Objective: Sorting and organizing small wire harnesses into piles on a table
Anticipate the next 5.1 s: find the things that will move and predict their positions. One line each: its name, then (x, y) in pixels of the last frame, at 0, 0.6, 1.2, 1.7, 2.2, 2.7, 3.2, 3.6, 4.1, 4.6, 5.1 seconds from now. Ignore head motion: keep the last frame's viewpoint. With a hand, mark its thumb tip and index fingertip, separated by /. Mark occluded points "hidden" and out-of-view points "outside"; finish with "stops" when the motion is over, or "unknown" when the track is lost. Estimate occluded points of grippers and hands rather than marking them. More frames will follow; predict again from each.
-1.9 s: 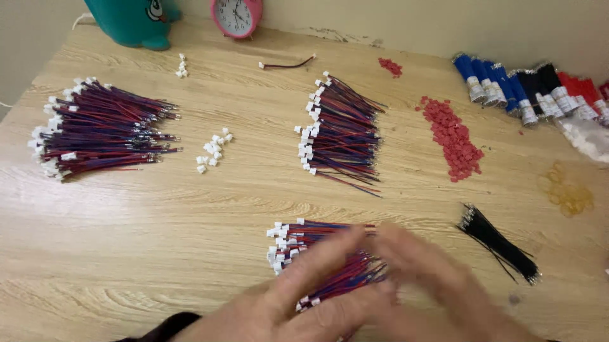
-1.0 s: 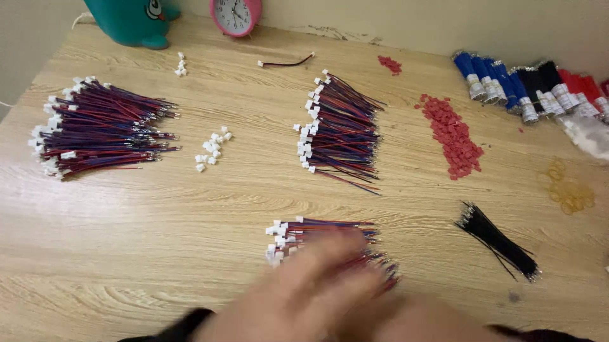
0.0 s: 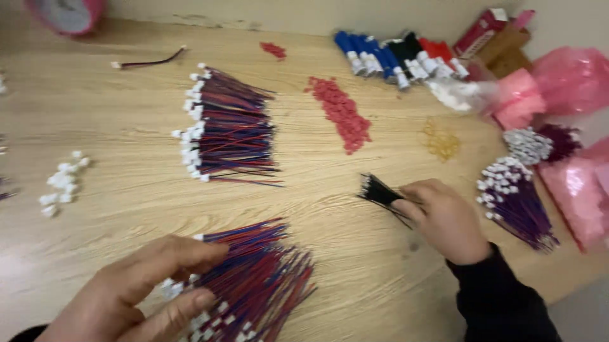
small bunch of black wires: hidden (408, 182) (419, 181) (524, 163) (369, 177) (305, 161) (238, 157) (228, 142) stops
red and blue wire harness with white connector: hidden hidden hidden hidden hidden (242, 225) (240, 210) (225, 160) (212, 158) stops
left hand: (204, 301)/(226, 249) (371, 242)/(382, 216) (412, 250)/(400, 187) (409, 248)/(400, 189) (279, 207)/(278, 149) (203, 229)/(201, 219) (204, 218)/(206, 208) (193, 156)/(201, 147) (190, 153)/(202, 147) (191, 154)/(204, 150) (193, 154)/(206, 150)
right hand: (395, 204)/(403, 192) (408, 185)/(414, 187) (402, 184)/(400, 176) (522, 147)/(502, 149) (362, 175)/(357, 175) (291, 169)/(279, 170) (217, 164)/(212, 165) (209, 149)/(211, 146) (211, 152)/(213, 151) stops

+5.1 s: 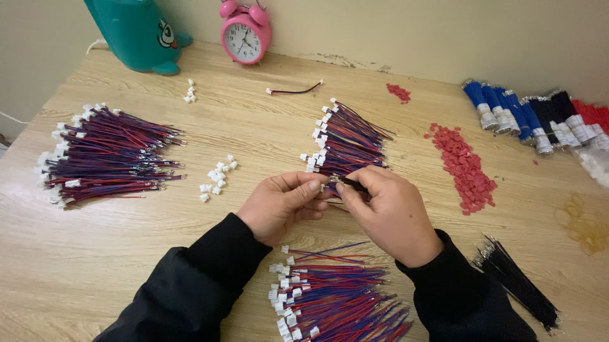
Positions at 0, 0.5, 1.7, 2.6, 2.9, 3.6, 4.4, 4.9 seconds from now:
small bunch of black wires: (355, 185) (352, 191) (358, 183) (355, 184) (353, 186) (462, 139) (350, 194) (357, 203)
red and blue wire harness with white connector: (336, 192) (335, 192) (336, 190) (336, 191) (337, 193) (350, 185) hidden hidden
red and blue wire harness with white connector: hidden hidden hidden hidden hidden hidden (327, 243) (339, 209)
left hand: (318, 183)/(327, 181) (319, 183)/(325, 181) (318, 180)/(325, 176) (319, 182)/(329, 182) (323, 185)/(329, 183) (325, 185)/(332, 168) (290, 242)/(288, 234) (327, 200)/(328, 194)
right hand: (344, 187)/(343, 188) (341, 190)/(338, 189) (345, 185)/(344, 184) (341, 187)/(342, 189) (339, 190)/(340, 189) (447, 147)/(427, 140) (346, 200)/(333, 194) (341, 203)/(336, 204)

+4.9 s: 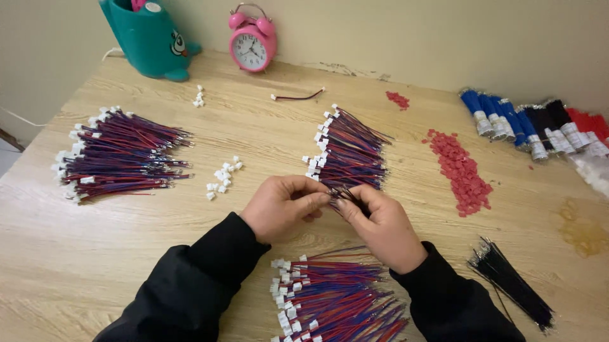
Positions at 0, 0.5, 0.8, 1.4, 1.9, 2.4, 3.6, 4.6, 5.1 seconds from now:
small bunch of black wires: (356, 201) (359, 201) (364, 196) (362, 195) (359, 198) (354, 198) (401, 174) (344, 210) (345, 209)
red and blue wire harness with white connector: (338, 253) (338, 253) (338, 253) (338, 253) (338, 253) (338, 253) (338, 253) (336, 223) (339, 218)
left hand: (328, 199)/(329, 193) (328, 199)/(329, 195) (329, 199)/(332, 194) (323, 198)/(328, 191) (326, 200)/(330, 192) (332, 203)/(335, 195) (325, 225)/(331, 205) (321, 219)/(328, 209) (331, 212)/(333, 208)
right hand: (340, 201)/(336, 202) (343, 201)/(340, 200) (345, 199)/(343, 196) (344, 201)/(344, 196) (344, 201)/(344, 199) (342, 200)/(341, 197) (386, 179)/(374, 175) (345, 216)/(336, 216) (345, 211)/(338, 214)

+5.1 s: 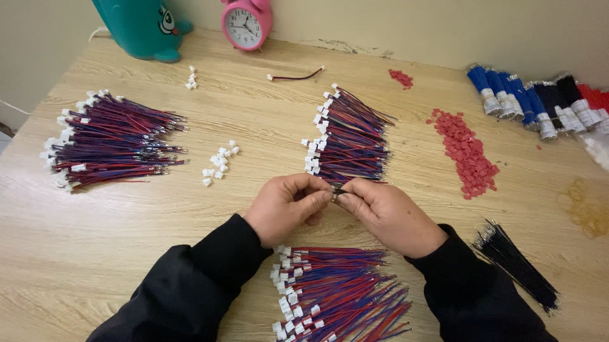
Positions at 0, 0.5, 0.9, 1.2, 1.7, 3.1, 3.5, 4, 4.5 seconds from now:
small bunch of black wires: (344, 193) (362, 185) (359, 187) (356, 187) (357, 189) (319, 209) (325, 208) (335, 203) (352, 191)
red and blue wire harness with white connector: hidden hidden hidden hidden hidden (321, 249) (330, 244) (334, 241) (343, 208)
left hand: (330, 197)/(333, 192) (324, 188)/(326, 179) (320, 187)/(324, 181) (320, 189)/(324, 180) (319, 190)/(323, 182) (285, 255)/(287, 245) (288, 252)/(304, 248) (300, 240)/(308, 232) (328, 201)/(334, 187)
right hand: (345, 194)/(338, 198) (348, 190)/(344, 187) (347, 194)/(344, 189) (344, 192)/(344, 188) (347, 196)/(343, 192) (323, 211)/(318, 213) (327, 212)/(324, 215) (333, 202)/(327, 204) (347, 191)/(341, 190)

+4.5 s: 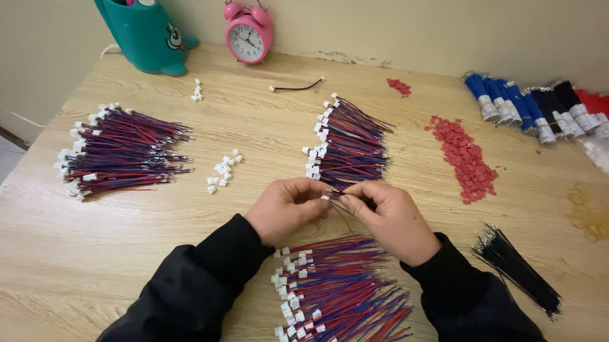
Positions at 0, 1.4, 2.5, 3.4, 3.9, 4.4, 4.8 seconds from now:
small bunch of black wires: (350, 197) (357, 199) (353, 199) (411, 205) (332, 233) (345, 218) (352, 206)
red and blue wire harness with white connector: (343, 214) (341, 200) (340, 202) (343, 179) hidden hidden hidden
red and blue wire harness with white connector: hidden hidden hidden hidden (323, 247) (330, 222) (343, 208)
left hand: (328, 207)/(334, 193) (324, 198)/(328, 191) (327, 201)/(332, 194) (304, 180)/(309, 163) (294, 257)/(295, 252) (303, 224)/(302, 221) (334, 214)/(335, 204)
right hand: (345, 196)/(340, 196) (348, 201)/(345, 199) (343, 204)/(340, 202) (416, 208)/(410, 214) (336, 233)/(331, 237) (354, 220)/(346, 227) (354, 207)/(348, 210)

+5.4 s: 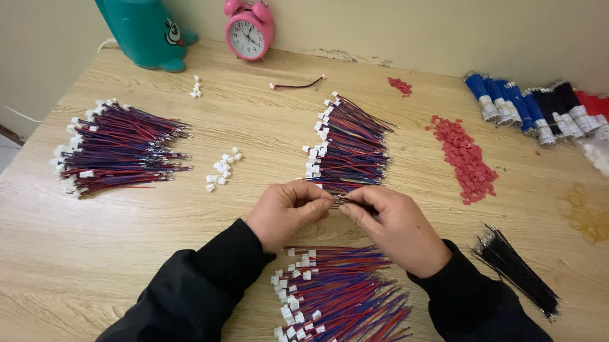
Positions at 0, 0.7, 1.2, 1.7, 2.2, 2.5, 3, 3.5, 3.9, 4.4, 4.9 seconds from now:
small bunch of black wires: (356, 202) (362, 199) (359, 199) (356, 201) (360, 179) (336, 202) (345, 203) (351, 201) (356, 200) (354, 202) (351, 205)
red and blue wire harness with white connector: (338, 204) (339, 202) (338, 203) (339, 204) (338, 183) (338, 183) (338, 183) (338, 183) (338, 183) hidden hidden
red and blue wire harness with white connector: hidden hidden hidden hidden (322, 247) (322, 247) (329, 210) (331, 205) stops
left hand: (333, 206)/(334, 200) (325, 202)/(328, 185) (325, 203)/(326, 186) (329, 208)/(329, 191) (311, 212)/(321, 196) (284, 250)/(285, 239) (300, 209)/(306, 204) (324, 208)/(327, 202) (321, 203)/(327, 195) (320, 203)/(324, 185) (326, 208)/(329, 189)
right hand: (348, 205)/(343, 204) (351, 203)/(349, 200) (346, 201)/(346, 201) (343, 202)/(343, 203) (361, 187)/(355, 175) (337, 203)/(333, 208) (341, 204)/(333, 208) (341, 203)/(335, 204) (341, 203)/(341, 202) (341, 205)/(341, 205) (339, 206)/(340, 207)

